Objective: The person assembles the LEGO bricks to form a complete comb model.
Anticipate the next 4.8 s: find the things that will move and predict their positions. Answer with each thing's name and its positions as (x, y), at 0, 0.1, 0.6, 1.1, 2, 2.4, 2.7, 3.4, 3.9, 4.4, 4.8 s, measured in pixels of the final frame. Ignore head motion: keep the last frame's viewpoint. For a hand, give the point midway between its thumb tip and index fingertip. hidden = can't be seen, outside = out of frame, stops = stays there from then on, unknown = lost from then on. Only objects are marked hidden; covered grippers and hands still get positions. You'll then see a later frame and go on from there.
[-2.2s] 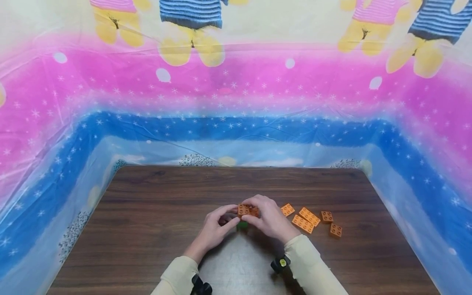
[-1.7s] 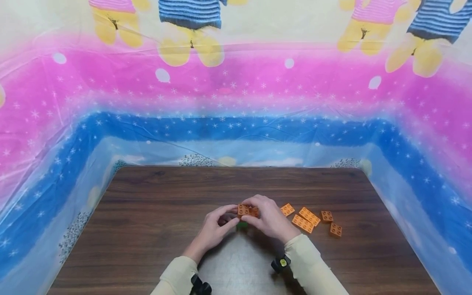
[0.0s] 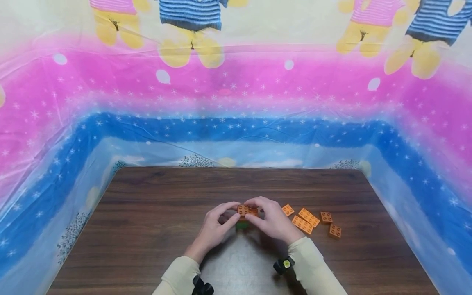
right hand: (239, 208) (239, 208) (239, 208) (239, 208) (239, 208) (241, 208) (245, 208) (257, 212) (269, 214) (280, 217) (287, 220)

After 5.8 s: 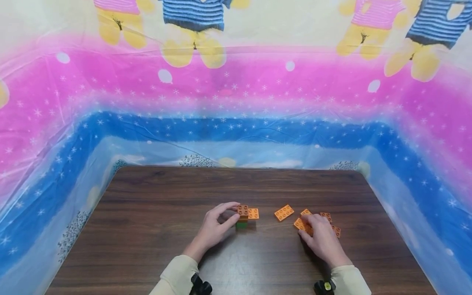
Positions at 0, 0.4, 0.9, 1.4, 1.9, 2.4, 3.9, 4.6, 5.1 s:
orange rectangular LEGO plate: (303, 225) (302, 226) (301, 227) (300, 228) (299, 227) (298, 225) (283, 219) (275, 213) (266, 209)
right hand: (292, 220) (291, 222) (291, 222) (288, 223) (287, 222) (286, 220) (272, 215) (263, 208) (256, 205)

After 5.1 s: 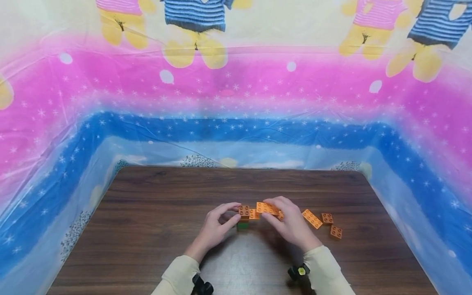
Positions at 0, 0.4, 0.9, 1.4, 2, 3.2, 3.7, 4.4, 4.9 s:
orange rectangular LEGO plate: (267, 209) (260, 207) (254, 208) (251, 208) stops
right hand: (257, 205) (250, 204) (245, 205) (241, 205) stops

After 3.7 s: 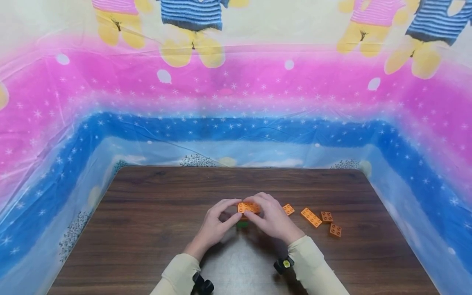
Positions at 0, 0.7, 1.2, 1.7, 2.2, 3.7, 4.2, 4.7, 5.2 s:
right hand: (239, 205) (239, 205) (239, 206) (239, 206) (244, 204) (307, 217) (316, 219) (322, 224) (321, 226)

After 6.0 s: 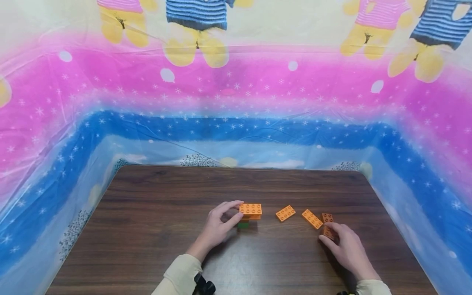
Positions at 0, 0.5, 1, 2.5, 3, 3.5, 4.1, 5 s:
brown square LEGO brick: (329, 232) (322, 231) (312, 224) (281, 206) (272, 201) (259, 203) (249, 205) (246, 205)
right hand: (312, 226) (308, 225) (299, 219) (272, 203) (264, 199) (253, 202) (243, 203) (239, 204)

